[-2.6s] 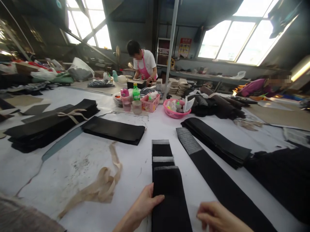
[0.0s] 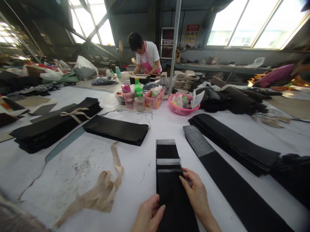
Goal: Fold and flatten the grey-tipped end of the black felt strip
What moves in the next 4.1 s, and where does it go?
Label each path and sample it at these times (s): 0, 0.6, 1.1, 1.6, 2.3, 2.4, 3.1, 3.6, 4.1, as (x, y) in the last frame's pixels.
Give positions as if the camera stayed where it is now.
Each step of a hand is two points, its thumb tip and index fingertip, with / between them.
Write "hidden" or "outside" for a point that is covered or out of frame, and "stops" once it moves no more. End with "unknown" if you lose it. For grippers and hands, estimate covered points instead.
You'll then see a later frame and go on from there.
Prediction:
black felt strip with grey tip: (175, 201) (174, 201) (173, 201) (173, 201) (174, 202) (174, 202) (173, 194) (172, 190) (172, 189)
left hand: (168, 205)/(167, 209) (166, 205)/(160, 207) (166, 203)/(160, 207) (166, 201)/(160, 200) (163, 191)/(159, 197) (163, 185)/(158, 192) (161, 170)/(157, 177) stops
right hand: (183, 176)/(182, 178) (180, 176)/(179, 176) (180, 176)/(179, 176) (181, 175)/(180, 175) (182, 172)/(181, 177) (182, 170)/(181, 175) (180, 163)/(182, 169) stops

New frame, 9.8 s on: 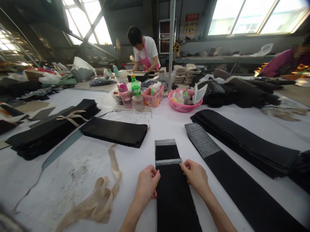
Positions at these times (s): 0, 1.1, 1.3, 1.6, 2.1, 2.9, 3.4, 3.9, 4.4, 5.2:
black felt strip with grey tip: (175, 197) (176, 200) (176, 201) (176, 200) (176, 202) (174, 191) (175, 200) (177, 202) stops
left hand: (158, 170)/(157, 177) (158, 171)/(157, 178) (158, 170)/(157, 178) (156, 172)/(155, 172) (162, 175)/(169, 164) (157, 166)/(158, 167) (158, 165)/(163, 163) (161, 164)/(162, 167) (162, 167)/(165, 164) (161, 168)/(164, 166)
right hand: (182, 163)/(184, 171) (182, 164)/(185, 171) (182, 164)/(185, 171) (182, 164)/(187, 168) (181, 165)/(179, 161) (171, 162)/(168, 159) (169, 162)/(169, 160) (168, 163)/(169, 166) (172, 166)/(165, 164) (172, 166)/(166, 164)

